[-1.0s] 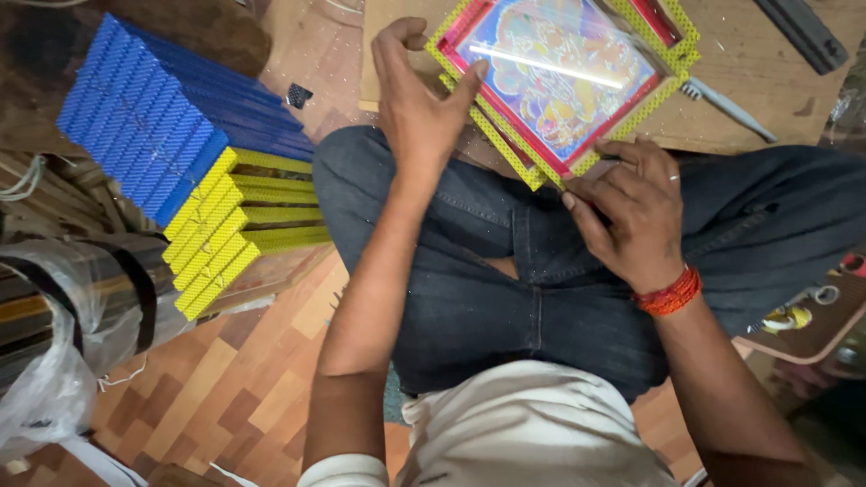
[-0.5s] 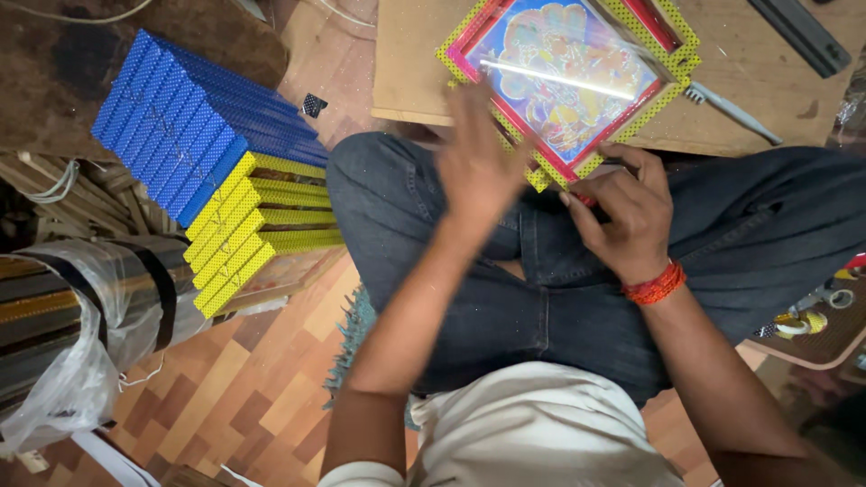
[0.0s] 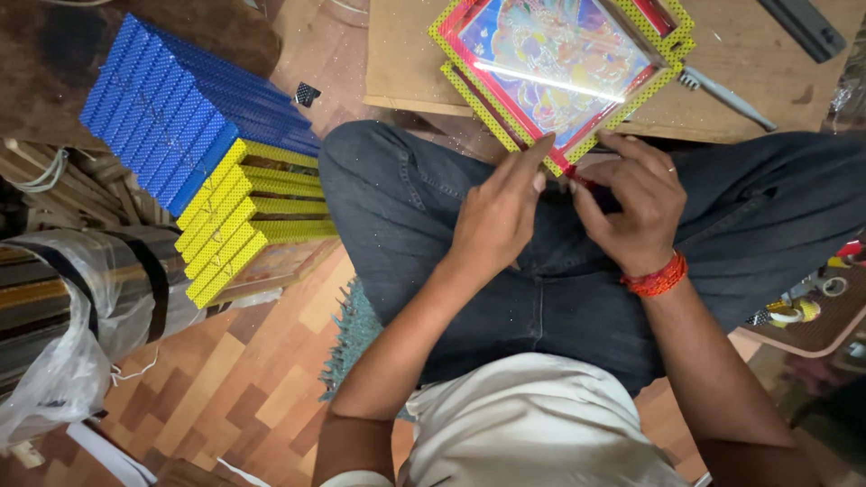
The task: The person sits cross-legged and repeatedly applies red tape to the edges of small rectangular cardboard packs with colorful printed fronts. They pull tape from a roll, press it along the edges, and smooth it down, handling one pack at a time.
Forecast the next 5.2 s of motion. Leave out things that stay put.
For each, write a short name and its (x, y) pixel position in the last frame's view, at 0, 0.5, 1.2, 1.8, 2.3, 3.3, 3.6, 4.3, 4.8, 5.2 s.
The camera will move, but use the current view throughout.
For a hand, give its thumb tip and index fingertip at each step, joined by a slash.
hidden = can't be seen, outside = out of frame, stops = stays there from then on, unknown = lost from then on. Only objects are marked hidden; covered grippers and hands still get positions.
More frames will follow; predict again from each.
red tape roll: (582, 181) (596, 164) (584, 175) (560, 183) (562, 186) (564, 192) (562, 188) (583, 165) (652, 120) (598, 179)
left hand: (538, 175)/(551, 133) (530, 194)/(551, 146) (457, 111)/(456, 90) (537, 167)/(536, 164) (455, 92)/(449, 92) (536, 142)/(471, 78) (539, 171)/(526, 111) (509, 207)/(529, 154) (455, 149)/(449, 113) (498, 131)/(497, 102)
right hand: (579, 178)/(585, 171) (599, 157)/(615, 149) (589, 173)/(598, 153) (553, 185)/(567, 178) (547, 185)/(547, 173) (550, 187)/(557, 181) (557, 190)/(561, 187) (594, 159)/(607, 146) (662, 113)/(679, 102) (596, 183)/(610, 161)

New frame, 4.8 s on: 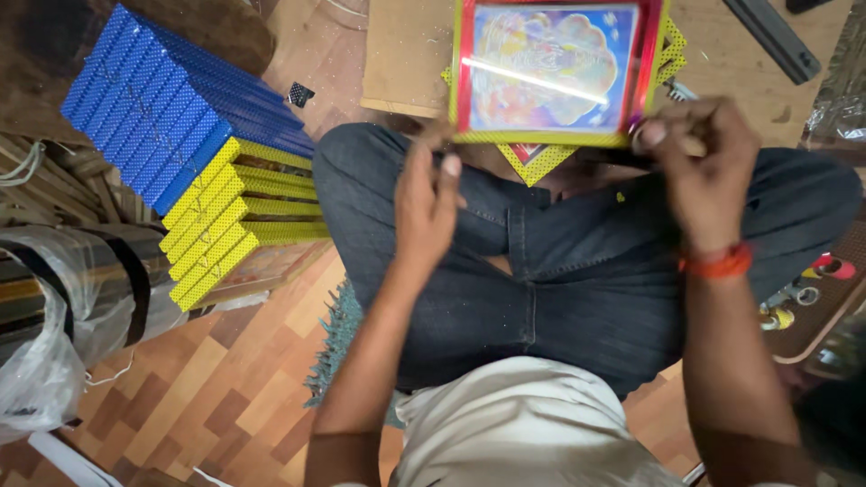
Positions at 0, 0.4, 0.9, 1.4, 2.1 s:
red tape roll: (645, 134) (594, 190) (576, 207) (568, 207) (557, 207)
left hand: (456, 156)/(449, 120) (497, 139)/(497, 111) (506, 129)/(504, 127) (446, 41)/(437, 44) (459, 40)/(411, 15)
right hand: (655, 127)/(671, 118) (592, 193)/(606, 172) (563, 205)/(575, 200) (547, 206)/(548, 188) (543, 204)/(547, 189)

